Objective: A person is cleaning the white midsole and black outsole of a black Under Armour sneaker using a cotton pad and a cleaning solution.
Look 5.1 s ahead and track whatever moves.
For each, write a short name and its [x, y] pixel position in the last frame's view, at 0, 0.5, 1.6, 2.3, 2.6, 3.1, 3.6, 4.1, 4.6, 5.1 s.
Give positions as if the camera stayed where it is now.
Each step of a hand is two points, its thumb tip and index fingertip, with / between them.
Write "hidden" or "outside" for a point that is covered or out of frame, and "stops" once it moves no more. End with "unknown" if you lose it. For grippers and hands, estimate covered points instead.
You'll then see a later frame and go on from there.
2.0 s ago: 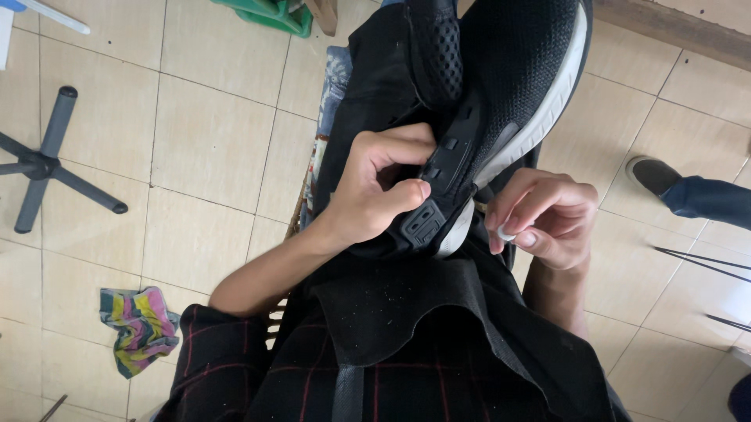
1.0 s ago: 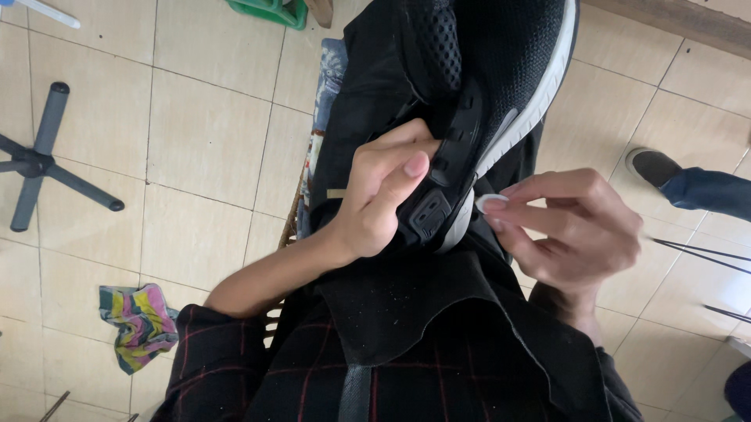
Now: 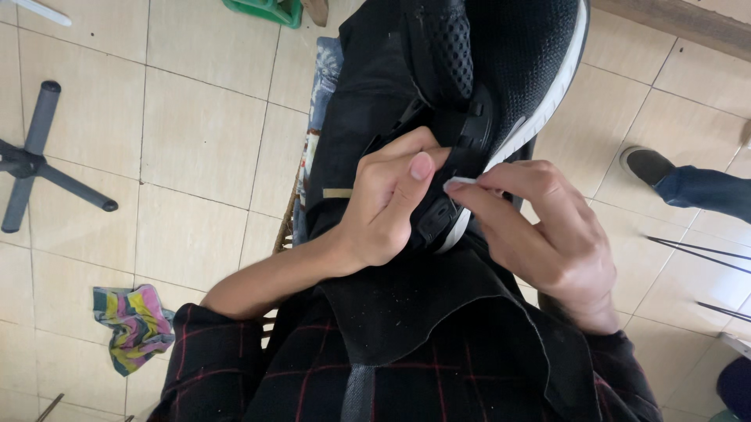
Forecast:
black sneaker with white midsole: [481, 117] [477, 116] [478, 119] [471, 120] [468, 120] [456, 118] [442, 114] [442, 117] [445, 110] [453, 109]
white cotton pad: [461, 182] [462, 180] [572, 158] [591, 146] [590, 146] [584, 140] [600, 131] [569, 136] [586, 74] outside
left hand: [424, 165]/[430, 208] [425, 164]/[445, 202] [423, 162]/[406, 207] [428, 177]/[435, 194] [431, 179]/[427, 196] [420, 159]/[406, 184] [408, 147]/[381, 178] [403, 153]/[397, 172] [403, 148]/[377, 174] [408, 152]/[374, 175]
right hand: [478, 181]/[460, 188] [474, 183]/[460, 189] [584, 169]/[578, 156] [606, 149]/[604, 138] [603, 148]/[600, 132] [595, 148]/[595, 141] [600, 150]/[600, 137] [564, 160]/[574, 146] [590, 84]/[601, 86] outside

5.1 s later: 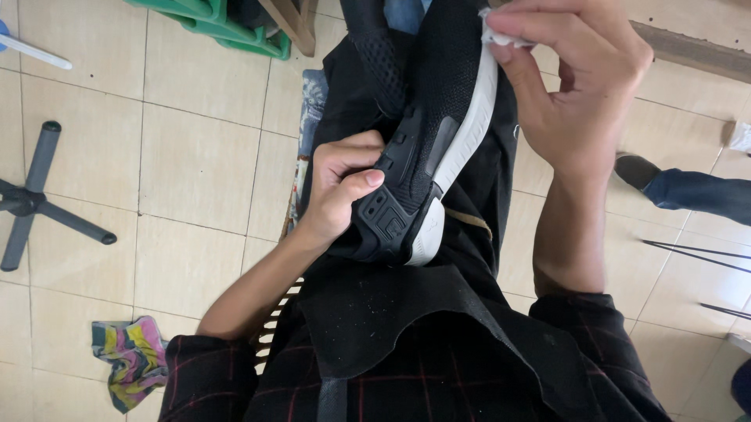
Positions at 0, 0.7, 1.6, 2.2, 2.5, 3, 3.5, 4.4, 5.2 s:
black sneaker with white midsole: [425, 135] [421, 136] [411, 139] [419, 139] [445, 143] [434, 139] [410, 136] [393, 133] [377, 134]
white cotton pad: [499, 33] [459, 156] [462, 160] [526, 62] [539, 52] [474, 167] [449, 181] [464, 147] [409, 208]
left hand: [385, 177]/[357, 199] [377, 170]/[380, 191] [364, 165]/[368, 182] [377, 171]/[365, 197] [396, 195]/[393, 216] [389, 187]/[389, 208] [364, 167]/[365, 187] [349, 149]/[366, 162] [333, 136]/[343, 137]
right hand: [498, 29]/[494, 32] [448, 162]/[451, 160] [456, 178]/[455, 171] [528, 71]/[519, 71] [534, 58]/[527, 53] [468, 182]/[476, 179] [447, 198]/[446, 191] [461, 162]/[468, 149] [408, 213]/[407, 208]

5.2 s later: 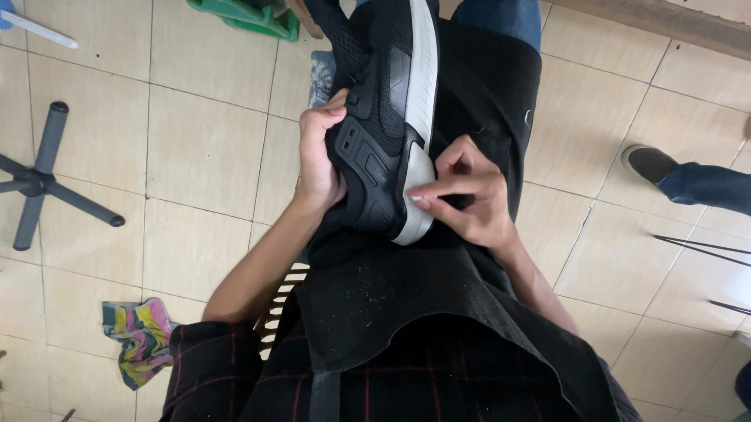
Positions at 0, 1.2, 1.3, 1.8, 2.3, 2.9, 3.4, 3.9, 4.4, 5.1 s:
black sneaker with white midsole: [385, 120] [376, 120] [373, 119] [382, 118] [432, 157] [458, 129] [479, 118] [458, 113] [456, 115] [450, 126]
white cotton pad: [417, 197] [427, 196] [416, 225] [431, 186] [505, 181] [535, 124] [583, 113] [523, 156] [567, 182] [523, 184]
left hand: [340, 122]/[350, 122] [335, 104]/[337, 110] [337, 103]/[335, 110] [376, 271]/[376, 208] [433, 228]/[408, 202] [427, 97]/[421, 134] [502, 128]/[465, 60] [486, 81]/[461, 53] [481, 106]/[447, 89] [462, 150]/[387, 163]
right hand: [416, 203]/[415, 197] [427, 209]/[427, 202] [421, 237]/[421, 234] [422, 196]/[422, 188] [508, 193]/[501, 183] [536, 139]/[534, 129] [588, 134]/[572, 127] [536, 185]/[532, 169] [561, 199]/[575, 200] [553, 208]/[551, 192]

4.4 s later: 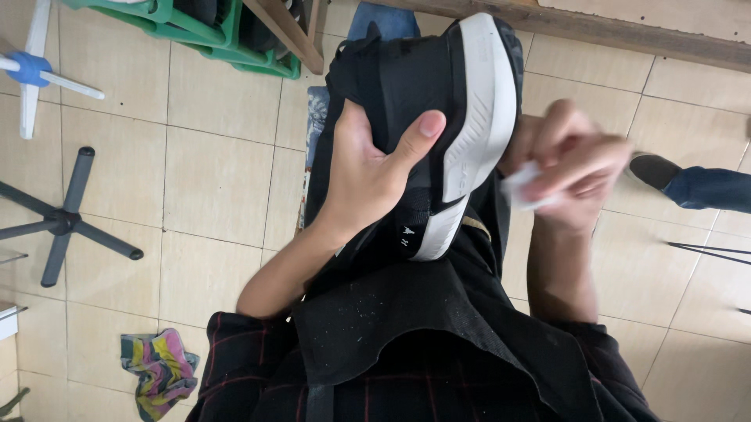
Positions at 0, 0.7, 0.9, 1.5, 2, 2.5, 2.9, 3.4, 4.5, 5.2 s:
black sneaker with white midsole: [420, 135] [418, 145] [431, 172] [434, 256] [415, 298] [419, 292] [420, 292] [420, 290] [421, 284] [412, 256]
white cotton pad: [524, 188] [483, 191] [616, 157] [543, 332] [472, 374] [488, 351] [486, 356] [499, 344] [490, 317] [507, 227]
left hand: [437, 125]/[413, 113] [429, 165]/[366, 181] [444, 230]/[390, 226] [444, 339]/[397, 269] [403, 364]/[406, 314] [404, 360]/[415, 311] [406, 356]/[413, 311] [405, 354]/[416, 307] [406, 342]/[424, 292] [400, 304]/[408, 255]
right hand: [521, 203]/[533, 204] [512, 212]/[508, 197] [634, 186]/[626, 188] [535, 328]/[549, 328] [504, 379]/[479, 368] [495, 355]/[491, 354] [497, 360]/[486, 359] [501, 354]/[500, 349] [493, 336]/[491, 332] [519, 231]/[506, 231]

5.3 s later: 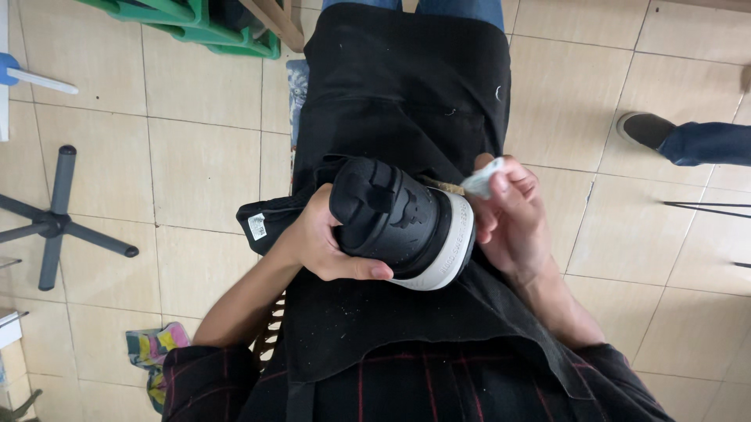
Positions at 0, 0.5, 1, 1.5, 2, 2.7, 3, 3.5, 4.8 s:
black sneaker with white midsole: [399, 223] [390, 201] [404, 123] [385, 118] [381, 117] [389, 132] [387, 124] [373, 121] [344, 114]
white cotton pad: [483, 179] [466, 217] [516, 180] [415, 172] [426, 167] [451, 138] [440, 150] [473, 95] [433, 96]
left hand: [389, 273]/[392, 222] [394, 248]/[381, 183] [413, 110]/[391, 85] [381, 81]/[368, 65] [382, 83]/[367, 83] [398, 103]/[357, 123] [392, 102]/[364, 47] [373, 84]/[354, 38] [369, 84]/[320, 32]
right hand: [497, 189]/[486, 195] [463, 238]/[461, 221] [495, 190]/[509, 185] [435, 188]/[431, 169] [447, 178]/[447, 161] [453, 156]/[460, 141] [436, 162]/[441, 154] [466, 136]/[470, 119] [437, 114]/[433, 105]

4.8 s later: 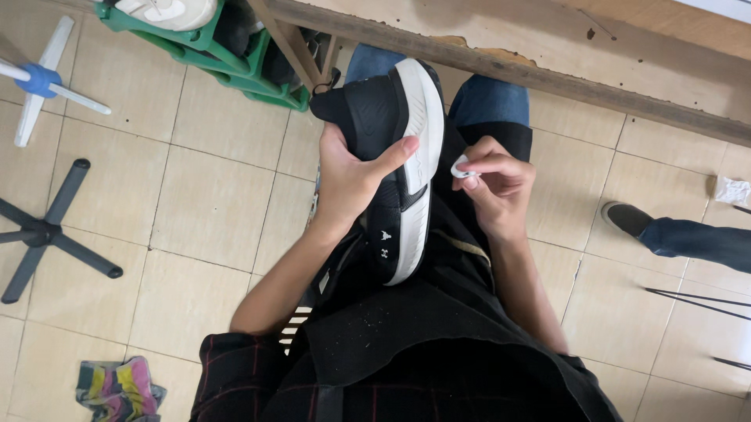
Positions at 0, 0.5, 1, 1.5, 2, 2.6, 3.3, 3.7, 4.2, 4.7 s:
black sneaker with white midsole: [387, 173] [380, 171] [382, 167] [382, 170] [368, 167] [365, 165] [342, 170] [334, 173] [327, 172] [328, 186]
white cotton pad: [462, 169] [415, 239] [415, 227] [409, 229] [403, 213] [407, 201] [382, 190] [385, 247] [430, 191] [439, 180]
left hand: [414, 153]/[378, 107] [416, 147]/[372, 111] [417, 145]/[375, 113] [419, 143]/[373, 112] [402, 139]/[362, 112] [391, 145]/[349, 115] [343, 116]/[318, 110] [332, 116]/[327, 127] [316, 114]/[310, 143] [325, 246]/[334, 206]
right hand: [465, 184]/[461, 176] [416, 245]/[416, 239] [414, 232]/[415, 226] [413, 235]/[412, 231] [405, 223]/[404, 219] [405, 212]/[407, 202] [382, 201]/[379, 197] [388, 259]/[382, 253] [440, 196]/[437, 195] [451, 184]/[444, 181]

